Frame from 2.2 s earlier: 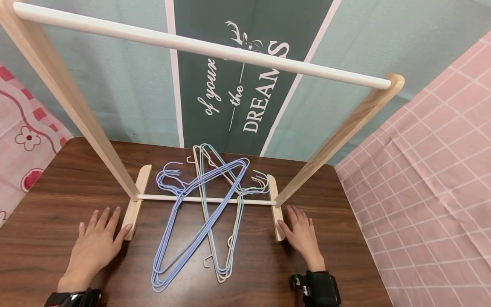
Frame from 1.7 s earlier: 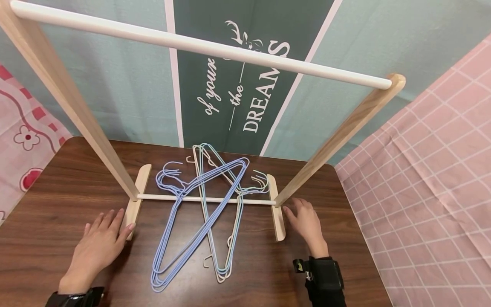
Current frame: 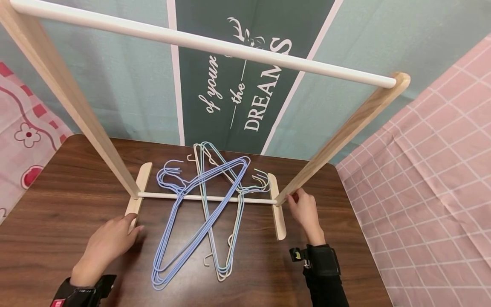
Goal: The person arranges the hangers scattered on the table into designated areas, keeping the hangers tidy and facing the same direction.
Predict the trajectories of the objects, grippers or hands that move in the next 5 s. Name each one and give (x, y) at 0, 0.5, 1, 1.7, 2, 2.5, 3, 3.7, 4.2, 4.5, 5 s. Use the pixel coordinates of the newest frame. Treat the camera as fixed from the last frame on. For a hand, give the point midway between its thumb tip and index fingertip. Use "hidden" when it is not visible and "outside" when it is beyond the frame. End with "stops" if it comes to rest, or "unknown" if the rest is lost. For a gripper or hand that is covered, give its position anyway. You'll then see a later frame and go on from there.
left hand: (139, 224) (154, 215) (167, 208) (177, 197) (179, 197) (177, 198) (177, 200) (178, 202) (184, 203) (186, 202) (187, 199)

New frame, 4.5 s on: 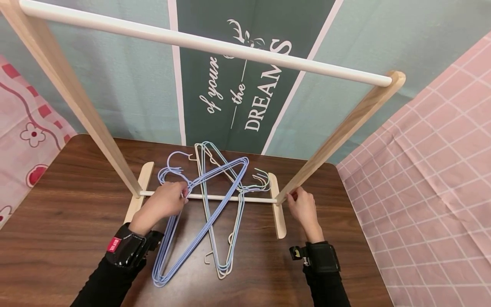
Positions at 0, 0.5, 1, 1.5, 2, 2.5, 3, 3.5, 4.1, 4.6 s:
blue wire hanger: (198, 208) (194, 203) (193, 196) (196, 186) (199, 167) (205, 150) (214, 134) (221, 120) (227, 111) (230, 104)
left hand: (187, 200) (188, 197) (185, 193) (190, 188) (192, 177) (199, 164) (209, 147) (215, 137) (220, 125) (225, 120)

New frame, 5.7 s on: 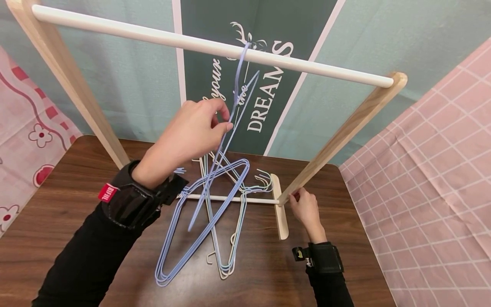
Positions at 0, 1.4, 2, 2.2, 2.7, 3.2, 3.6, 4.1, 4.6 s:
left hand: (232, 123) (221, 129) (218, 134) (215, 137) (209, 143) (204, 149) (197, 158) (186, 175) (179, 190)

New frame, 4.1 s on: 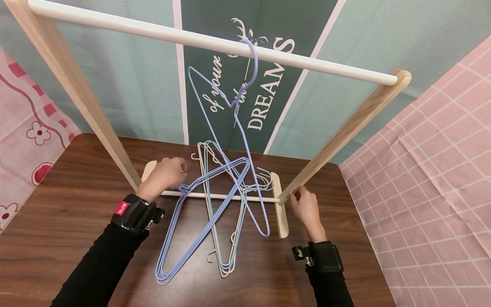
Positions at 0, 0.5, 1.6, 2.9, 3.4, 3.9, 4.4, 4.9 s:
left hand: (186, 174) (179, 188) (179, 198) (177, 197) (181, 196) (182, 196) (184, 197) (186, 200)

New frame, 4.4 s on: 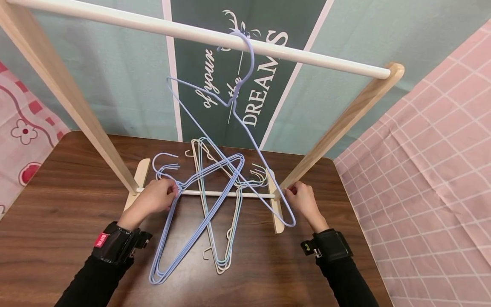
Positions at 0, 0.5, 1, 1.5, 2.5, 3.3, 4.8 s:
blue wire hanger: (192, 207) (193, 208) (191, 208) (185, 206) (173, 202) (168, 202) (163, 196)
left hand: (178, 195) (180, 198) (184, 201) (180, 202) (169, 198) (167, 197) (159, 192)

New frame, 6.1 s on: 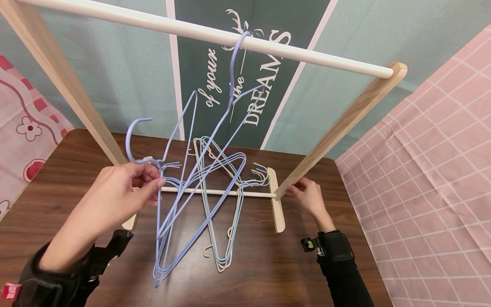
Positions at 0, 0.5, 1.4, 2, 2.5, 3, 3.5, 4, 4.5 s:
blue wire hanger: (170, 177) (163, 167) (151, 154) (152, 151) (151, 149) (147, 140) (150, 132) (156, 114) (172, 98)
left hand: (165, 185) (155, 176) (141, 162) (139, 156) (139, 156) (135, 149) (137, 141) (143, 125) (159, 107)

